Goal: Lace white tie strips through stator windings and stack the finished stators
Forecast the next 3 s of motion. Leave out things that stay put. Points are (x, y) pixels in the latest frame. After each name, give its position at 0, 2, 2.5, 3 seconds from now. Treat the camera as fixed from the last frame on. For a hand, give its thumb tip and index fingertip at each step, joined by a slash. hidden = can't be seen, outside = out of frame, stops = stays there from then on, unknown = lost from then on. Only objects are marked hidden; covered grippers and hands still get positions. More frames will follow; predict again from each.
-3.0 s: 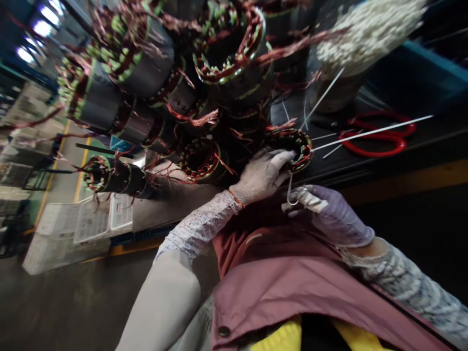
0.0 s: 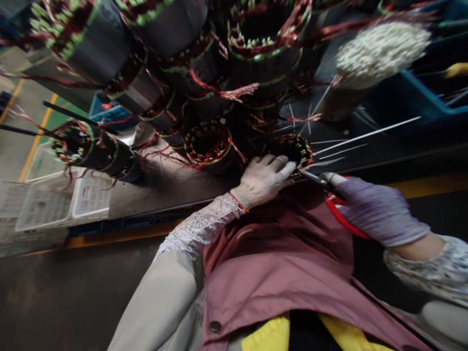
stator with copper windings: (290, 156) (64, 130) (54, 119) (46, 124)
red-handled scissors: (338, 202) hidden hidden (368, 136)
left hand: (289, 180)/(293, 164) (73, 141)/(35, 100) (63, 135)/(21, 92) (225, 167)/(214, 131)

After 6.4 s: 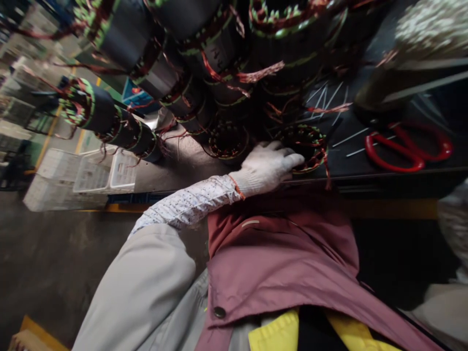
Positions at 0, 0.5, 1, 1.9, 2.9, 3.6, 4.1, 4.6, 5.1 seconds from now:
stator with copper windings: (302, 148) (290, 151) (296, 145) stops
white tie strip: hidden (340, 144) (315, 182) (298, 180) (299, 166) (299, 167) (301, 169) (300, 166) (301, 170)
left hand: (288, 174)/(301, 161) (285, 176)/(292, 163) (286, 171)/(298, 155) (289, 170)/(300, 146) (295, 162)/(304, 157) (295, 163)/(305, 158) (292, 164)/(305, 164) stops

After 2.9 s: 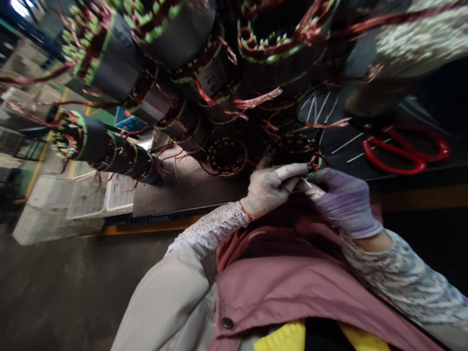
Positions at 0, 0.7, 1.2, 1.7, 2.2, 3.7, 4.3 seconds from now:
left hand: (299, 176)/(308, 170) (299, 177)/(308, 171) (297, 178)/(309, 177) (295, 178)/(307, 178) stops

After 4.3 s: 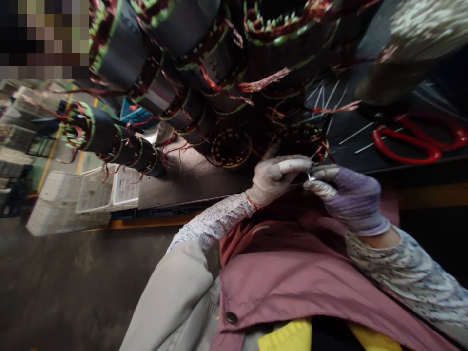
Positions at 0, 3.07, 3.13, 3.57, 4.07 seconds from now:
stator with copper windings: (303, 146) (306, 149) (308, 147) (308, 147) (306, 135)
white tie strip: (309, 175) (352, 165) (424, 125) stops
left hand: (304, 167)/(310, 169) (304, 178)/(314, 153) (304, 183)/(306, 152) (271, 155)/(271, 158) (293, 163)/(303, 155)
right hand: (305, 180)/(306, 177) (366, 139)/(347, 120) (364, 158)/(360, 128) (313, 170)/(304, 157) (327, 158)/(308, 156)

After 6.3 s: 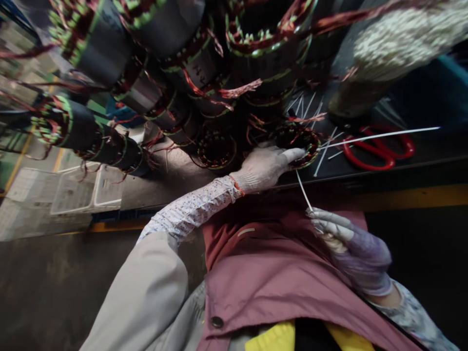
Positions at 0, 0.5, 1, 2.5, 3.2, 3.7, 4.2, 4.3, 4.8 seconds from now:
white tie strip: (303, 190) (297, 183) (295, 164) (302, 170) (305, 153) (386, 137) stops
white tie strip: hidden hidden hidden hidden hidden hidden hidden (324, 186) (313, 194)
left hand: (293, 166)/(303, 152) (287, 166)/(297, 144) (289, 165)/(293, 135) (292, 164)/(300, 165) (287, 172)/(299, 161) (274, 162)/(291, 159) (284, 164)/(296, 159) (287, 166)/(295, 161) (284, 173)/(296, 157)
right hand: (322, 232)/(318, 223) (306, 203)/(297, 200) (292, 189)/(286, 185) (293, 163)/(294, 170) (319, 103)/(302, 118) (313, 179)/(308, 174) unknown

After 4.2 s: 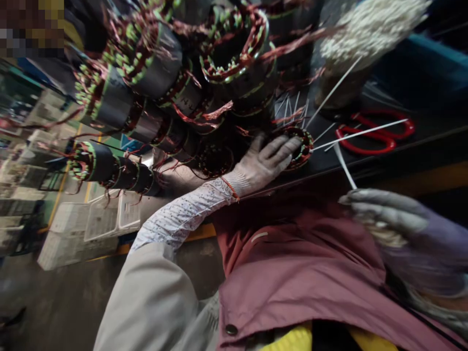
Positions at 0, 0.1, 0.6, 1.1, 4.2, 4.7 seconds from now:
white tie strip: hidden (318, 179) (310, 189) (305, 185) (325, 129) (325, 129)

